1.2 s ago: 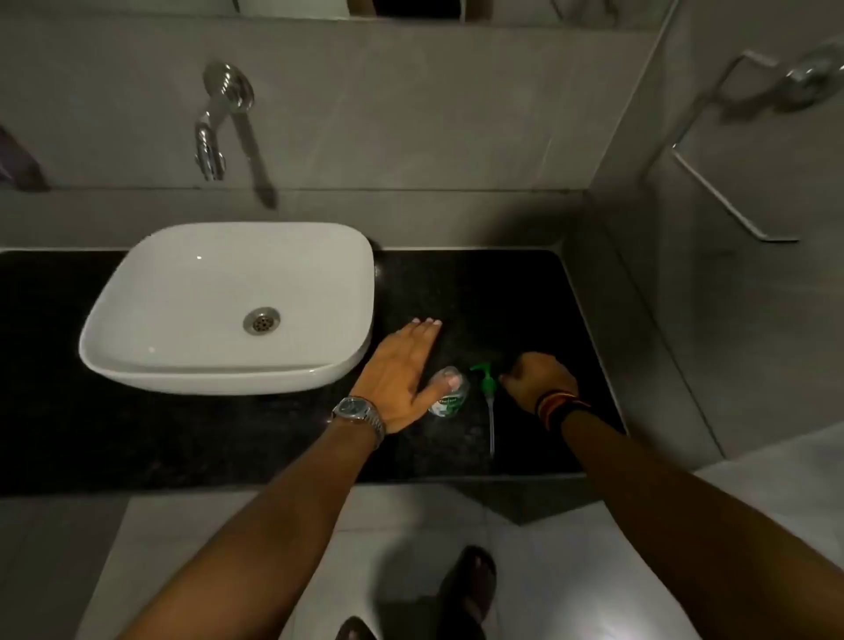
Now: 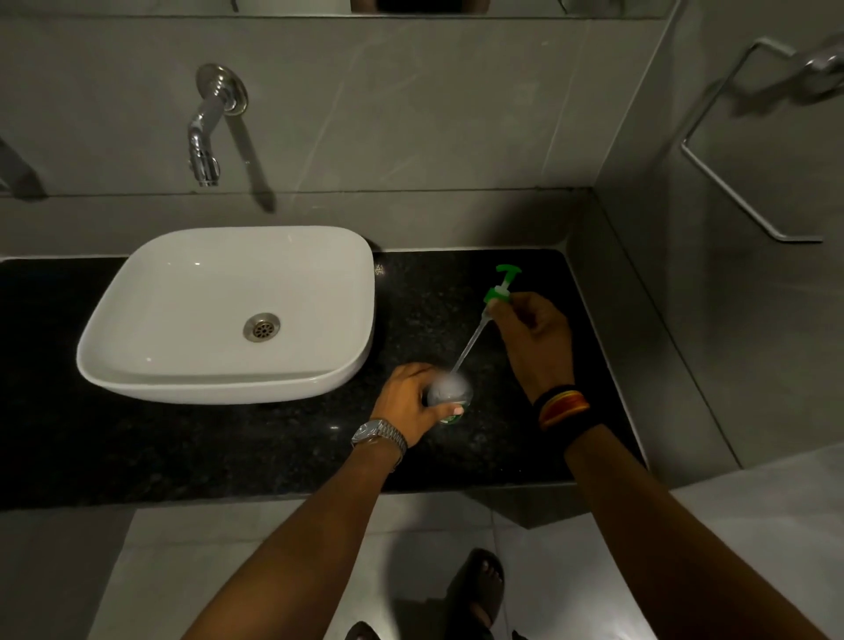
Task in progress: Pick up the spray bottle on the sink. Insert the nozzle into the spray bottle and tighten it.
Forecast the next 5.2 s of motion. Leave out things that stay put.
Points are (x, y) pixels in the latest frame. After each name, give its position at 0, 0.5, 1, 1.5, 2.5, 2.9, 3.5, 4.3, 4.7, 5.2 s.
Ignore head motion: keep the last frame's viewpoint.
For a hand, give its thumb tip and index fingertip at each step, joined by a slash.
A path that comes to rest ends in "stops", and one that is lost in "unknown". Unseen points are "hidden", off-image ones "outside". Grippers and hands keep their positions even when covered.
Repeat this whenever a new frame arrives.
green pump nozzle with dip tube: (497, 294) (466, 349) (452, 366) (452, 367) (458, 373) stops
right hand: (494, 299)/(492, 308) (462, 367)/(471, 356) (455, 387)/(458, 363) (446, 380)/(463, 376) (449, 390)/(459, 375) (443, 388)/(461, 380) (443, 390)/(456, 378) (445, 389)/(467, 387) (450, 385)/(462, 368) (446, 386)/(456, 368)

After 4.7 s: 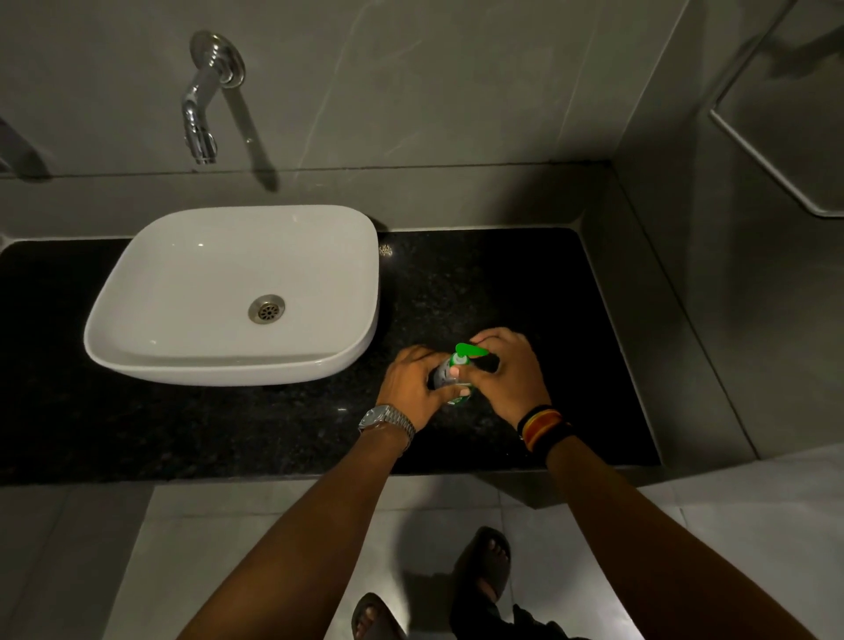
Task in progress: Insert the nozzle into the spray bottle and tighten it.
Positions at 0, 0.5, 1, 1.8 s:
right hand: (455, 370)/(468, 352) (452, 370)/(462, 352) (477, 348)/(485, 365) (472, 359)/(473, 380)

